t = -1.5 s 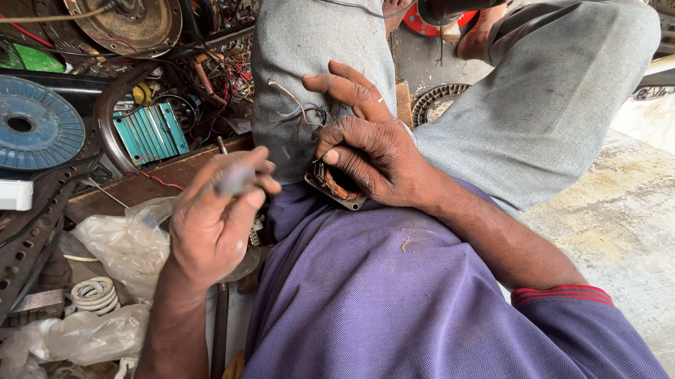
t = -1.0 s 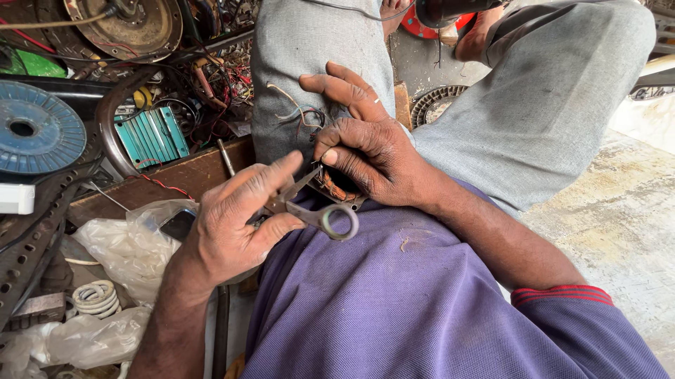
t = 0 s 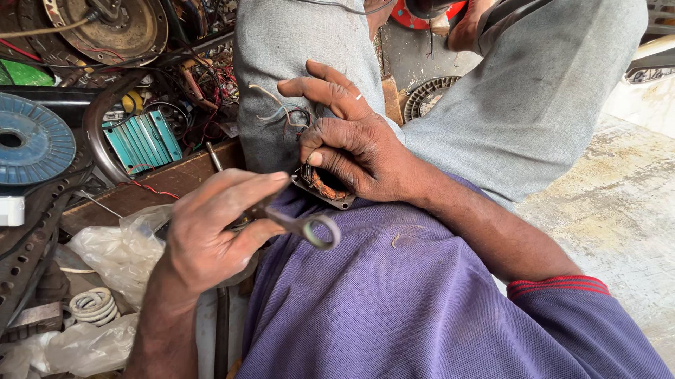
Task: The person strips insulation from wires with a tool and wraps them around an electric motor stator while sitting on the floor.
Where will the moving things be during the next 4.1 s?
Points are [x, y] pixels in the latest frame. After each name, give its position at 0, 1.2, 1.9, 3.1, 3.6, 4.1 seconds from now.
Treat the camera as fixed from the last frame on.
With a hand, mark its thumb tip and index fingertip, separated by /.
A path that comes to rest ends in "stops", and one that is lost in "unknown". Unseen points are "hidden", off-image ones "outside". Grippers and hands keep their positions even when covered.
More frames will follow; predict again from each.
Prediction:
grey-handled scissors: [283, 219] [274, 221] [267, 162] [265, 157] [273, 162] [266, 156]
left hand: [287, 226]/[277, 172] [278, 232]/[268, 182] [307, 176]/[270, 131] [297, 164]/[272, 107] [298, 174]/[282, 106] [304, 179]/[270, 100]
right hand: [307, 164]/[307, 155] [304, 166]/[305, 157] [305, 169]/[304, 155] [305, 169]/[299, 154] [305, 170]/[290, 148] [304, 169]/[300, 156]

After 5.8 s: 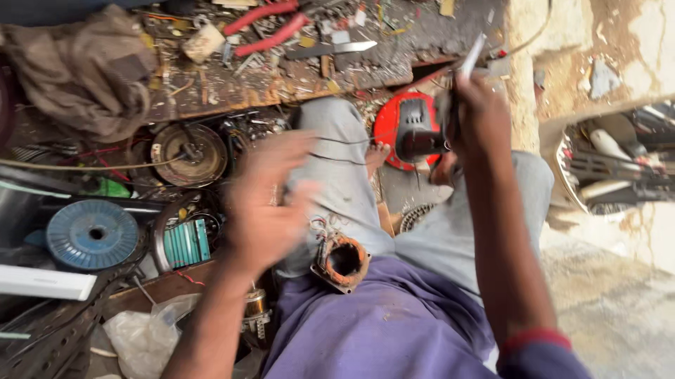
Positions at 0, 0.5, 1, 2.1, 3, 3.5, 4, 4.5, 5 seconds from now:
grey-handled scissors: [463, 80] hidden hidden [417, 49] stops
short yellow wire: hidden hidden hidden hidden [369, 41] [386, 22] [355, 105] [311, 221] [322, 203]
left hand: [315, 179]/[302, 150] [234, 239]/[224, 225] [177, 267]/[170, 258] [200, 268]/[195, 258] [204, 274]/[199, 262] [206, 264]/[201, 253] [334, 199]/[319, 180] [267, 188]/[277, 195] [273, 195]/[269, 191]

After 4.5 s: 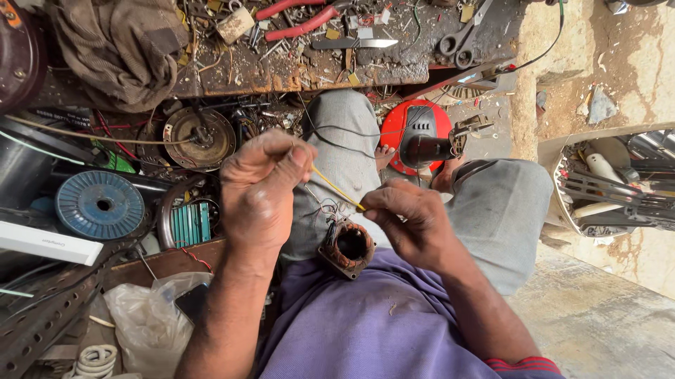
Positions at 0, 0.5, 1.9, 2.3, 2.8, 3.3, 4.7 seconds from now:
copper-wound motor stator: [348, 246] [348, 246] [348, 246] [348, 246] [348, 246] [347, 232] [345, 238]
short yellow wire: [336, 189] [348, 174] [308, 223] [301, 232] [293, 244] [307, 230] [316, 231]
left hand: [300, 150]/[307, 159] [299, 161]/[296, 157] [248, 224]/[244, 215] [330, 261]/[323, 238] [307, 236]/[304, 225] [314, 231]/[309, 224] [326, 226]/[323, 222]
right hand: [370, 213]/[367, 205] [393, 182]/[390, 175] [358, 207]/[350, 203] [345, 256]/[347, 245] [380, 228]/[382, 216] [341, 243]/[341, 219] [352, 241]/[348, 225]

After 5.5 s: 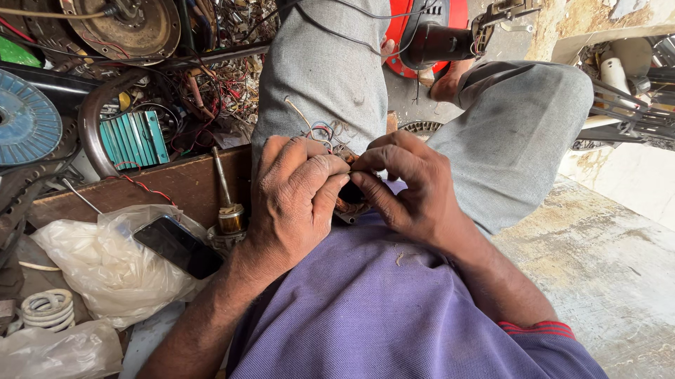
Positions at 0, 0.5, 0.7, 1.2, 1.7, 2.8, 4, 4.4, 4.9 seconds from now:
short yellow wire: [327, 176] [343, 176] [343, 176] hidden hidden hidden hidden hidden hidden
right hand: [356, 180]/[361, 164] [362, 174]/[359, 173] [361, 174]/[361, 173] [357, 176]/[361, 173] [370, 167]/[379, 154] [367, 165]/[359, 177] [370, 175]/[373, 155] [364, 163]/[363, 173] [362, 179]/[367, 158]

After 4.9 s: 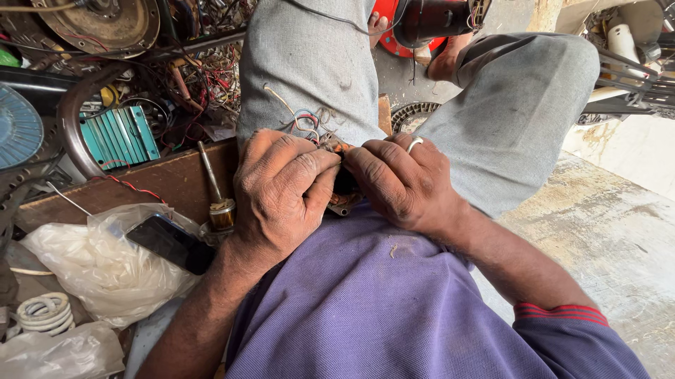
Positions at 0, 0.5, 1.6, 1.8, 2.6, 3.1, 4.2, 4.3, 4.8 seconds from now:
left hand: [335, 162]/[331, 155] [334, 162]/[330, 154] [332, 164]/[330, 155] [330, 163]/[328, 154] [332, 166]/[328, 158] [330, 167]/[327, 158] [267, 165]/[266, 151] [252, 168]/[252, 155] [285, 205]/[278, 179]
right hand: [348, 170]/[351, 149] [364, 159]/[360, 156] [348, 166]/[350, 146] [346, 170]/[344, 148] [350, 165]/[347, 156] [341, 173]/[342, 166] [344, 171]/[345, 156] [348, 174]/[345, 149] [396, 147]/[403, 131]

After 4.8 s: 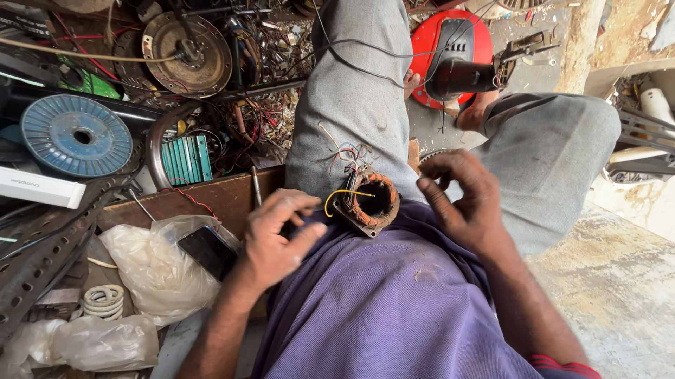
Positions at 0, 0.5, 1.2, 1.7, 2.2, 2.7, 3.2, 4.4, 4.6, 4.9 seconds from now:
copper-wound motor stator: [367, 202] [360, 206] [357, 207] [354, 209] [362, 214] stops
left hand: [321, 224]/[317, 201] [321, 237]/[310, 194] [310, 213]/[302, 188] [323, 211]/[316, 207] [241, 175]/[238, 166] [206, 13]/[194, 7] outside [252, 206]/[252, 199] [272, 202]/[273, 206] [268, 203]/[266, 204]
right hand: [420, 181]/[426, 167] [373, 208]/[378, 180] [381, 202]/[384, 175] [365, 208]/[361, 190] [411, 180]/[416, 158] [432, 178]/[437, 161] [429, 176]/[435, 160] [420, 169]/[426, 157] [416, 173]/[423, 160] [413, 174]/[418, 158]

